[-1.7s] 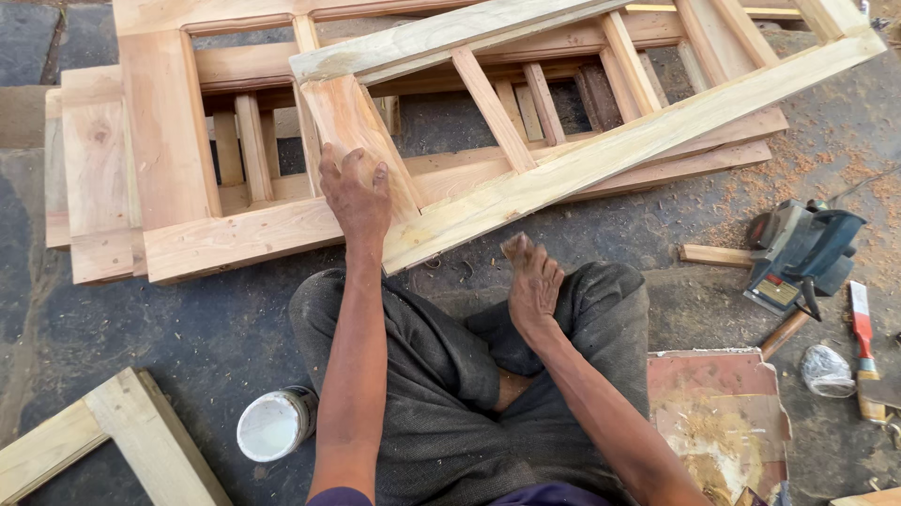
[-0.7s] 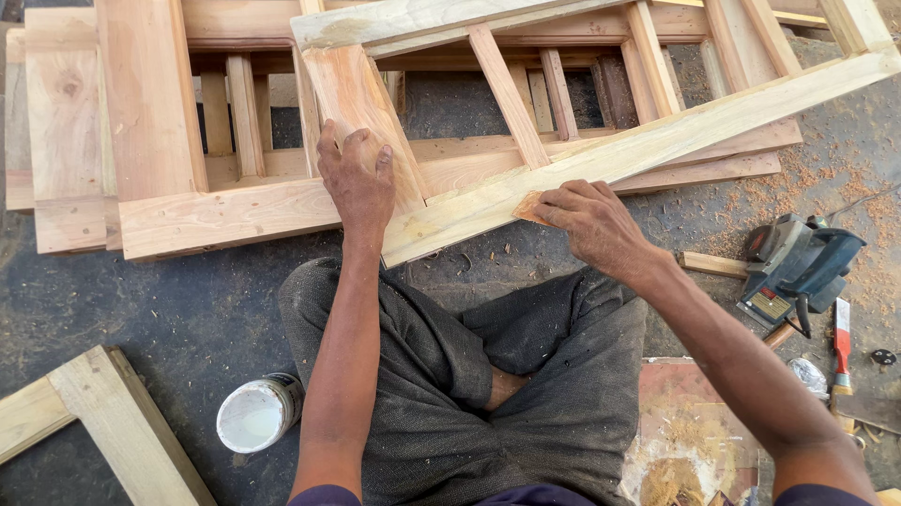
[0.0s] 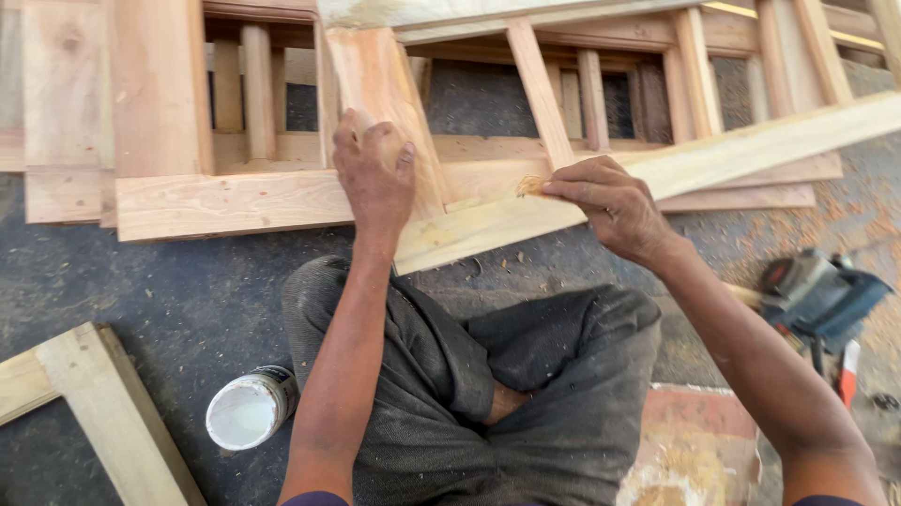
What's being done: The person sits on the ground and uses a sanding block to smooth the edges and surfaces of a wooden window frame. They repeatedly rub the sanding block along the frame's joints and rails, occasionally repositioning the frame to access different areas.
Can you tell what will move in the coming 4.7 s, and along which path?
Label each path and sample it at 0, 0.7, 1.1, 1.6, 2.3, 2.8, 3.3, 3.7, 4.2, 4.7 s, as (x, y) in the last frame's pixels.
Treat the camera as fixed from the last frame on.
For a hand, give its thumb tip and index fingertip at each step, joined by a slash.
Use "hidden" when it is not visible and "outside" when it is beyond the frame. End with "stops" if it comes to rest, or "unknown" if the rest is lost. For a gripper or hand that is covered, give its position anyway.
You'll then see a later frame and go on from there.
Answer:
small flat metal putty scraper: (539, 188) (455, 184) (454, 190) (453, 190) (468, 176) (465, 165) (439, 158) (462, 161) (430, 156) (453, 167)
right hand: (576, 193)/(546, 192) (492, 185)/(462, 189) (489, 193)/(456, 201) (485, 203)/(488, 200) (512, 184)/(479, 187) (509, 169)/(466, 168) (459, 179)/(436, 160) (490, 182)/(460, 164) (466, 153)/(429, 154) (482, 176)/(451, 173)

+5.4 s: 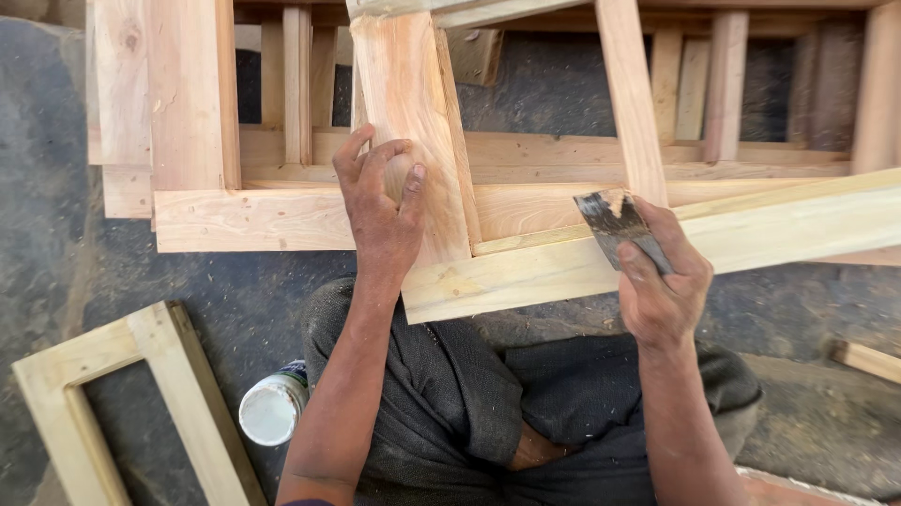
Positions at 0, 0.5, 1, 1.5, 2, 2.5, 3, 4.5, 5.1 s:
pale wooden window frame with crossbars: (760, 91) (760, 91) (760, 91) (760, 91) (891, 136) outside (814, 167) (666, 74) (666, 74)
small flat metal putty scraper: (621, 231) (605, 241) (596, 247) (570, 265) (626, 294) (745, 459) outside outside outside
left hand: (423, 170)/(407, 151) (441, 159)/(415, 146) (432, 197)/(395, 185) (431, 190)/(401, 176) (435, 200)/(416, 185) (603, 360)/(573, 284) (491, 343)/(485, 262) outside outside
right hand: (623, 249)/(635, 204) (603, 259)/(614, 226) (610, 269)/(610, 245) (587, 286)/(587, 266) (629, 309)/(629, 284) (752, 479)/(754, 445) outside outside outside

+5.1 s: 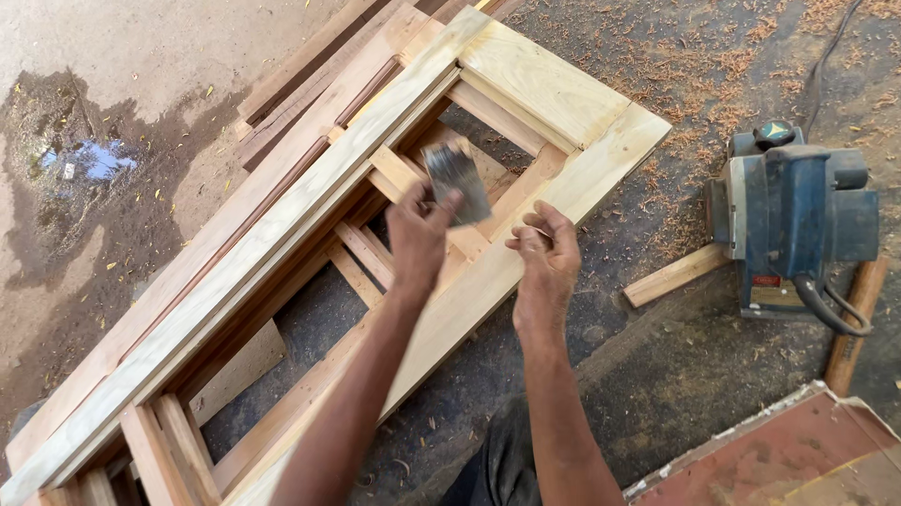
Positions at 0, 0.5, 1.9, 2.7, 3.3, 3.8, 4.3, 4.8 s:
small flat metal putty scraper: (458, 183) (456, 76) (450, 102) (450, 64) (453, 61) (454, 72) (451, 76) (420, 66)
left hand: (457, 198)/(449, 184) (445, 83)/(445, 85) (435, 100)/(445, 95) (441, 66)/(442, 66) (424, 51)/(437, 47) (431, 70)/(427, 67) (439, 71)/(428, 83) (415, 90)/(417, 71)
right hand: (524, 232)/(533, 208) (548, 225)/(544, 209) (547, 231)/(542, 216) stops

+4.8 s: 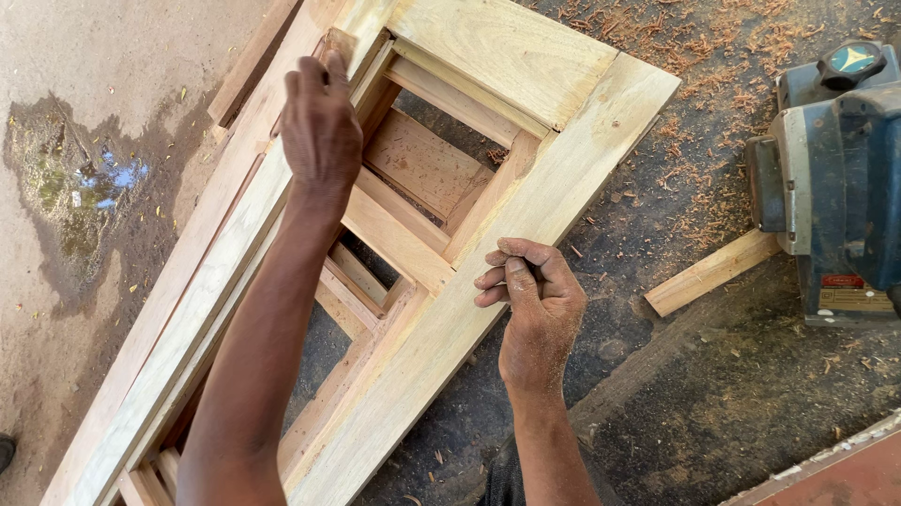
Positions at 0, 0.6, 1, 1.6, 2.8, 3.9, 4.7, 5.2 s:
small flat metal putty scraper: (335, 52) (380, 118) (334, 54) (363, 71) (400, 51) (406, 71) (400, 55) (399, 73)
left hand: (338, 85)/(333, 60) (379, 134)/(370, 123) (306, 51)/(319, 61) (338, 56)/(328, 72) (399, 82)/(391, 61) (385, 89)/(394, 72) (384, 70)/(386, 67) (397, 87)/(395, 86)

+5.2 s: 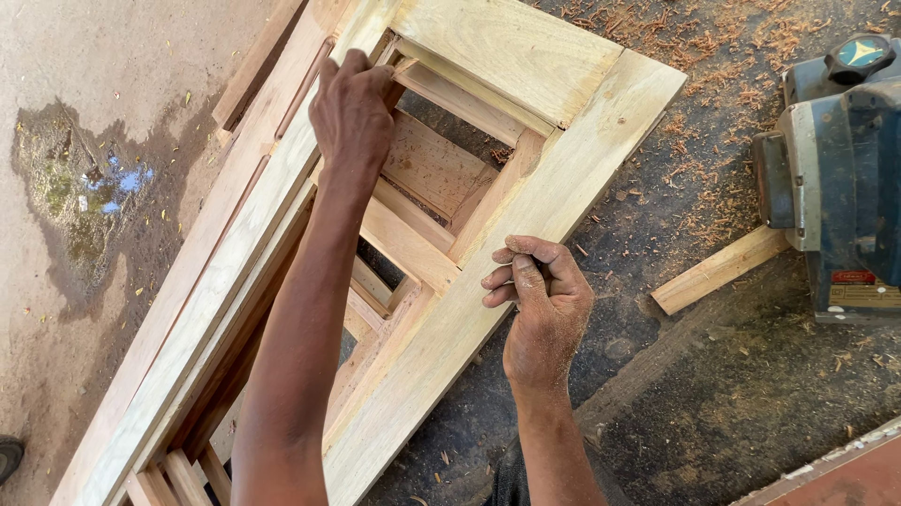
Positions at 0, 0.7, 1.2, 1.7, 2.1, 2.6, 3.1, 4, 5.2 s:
small flat metal putty scraper: (396, 70) (402, 68) (401, 98) (430, 45) (395, 44) (402, 19) (390, 28) (369, 46) (402, 40)
left hand: (394, 84)/(392, 83) (397, 69)/(407, 79) (402, 102)/(392, 104) (444, 65)/(429, 47) (396, 86)/(395, 70) (383, 18)/(380, 10) outside/(416, 10) (365, 56)/(366, 56) (385, 56)/(385, 71)

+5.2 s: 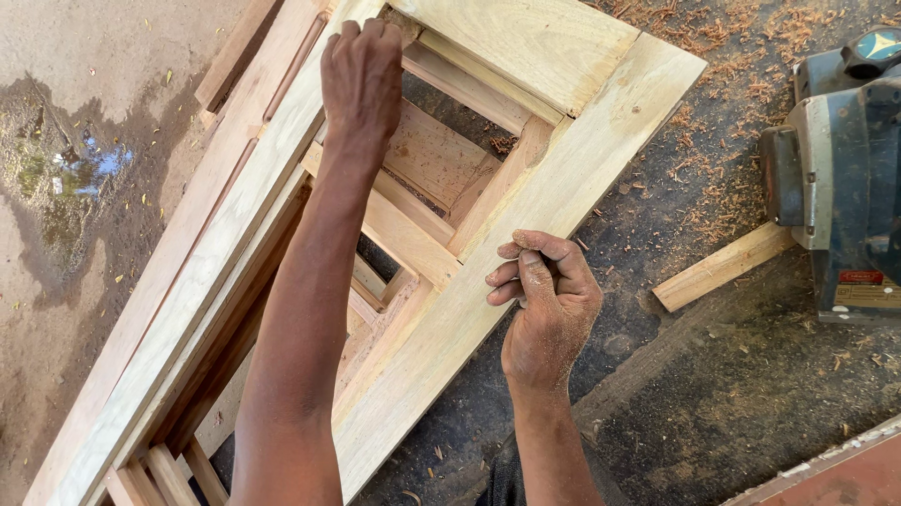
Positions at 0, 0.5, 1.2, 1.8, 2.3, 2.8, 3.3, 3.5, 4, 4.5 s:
small flat metal putty scraper: (398, 28) (393, 58) (343, 47) (368, 279) outside outside outside outside outside outside
left hand: (380, 44)/(380, 60) (370, 65)/(365, 77) (345, 71)/(335, 68) unknown
right hand: (527, 250)/(519, 236) (530, 255)/(521, 240) (530, 253)/(523, 239) (509, 263)/(500, 241) outside outside outside outside outside outside

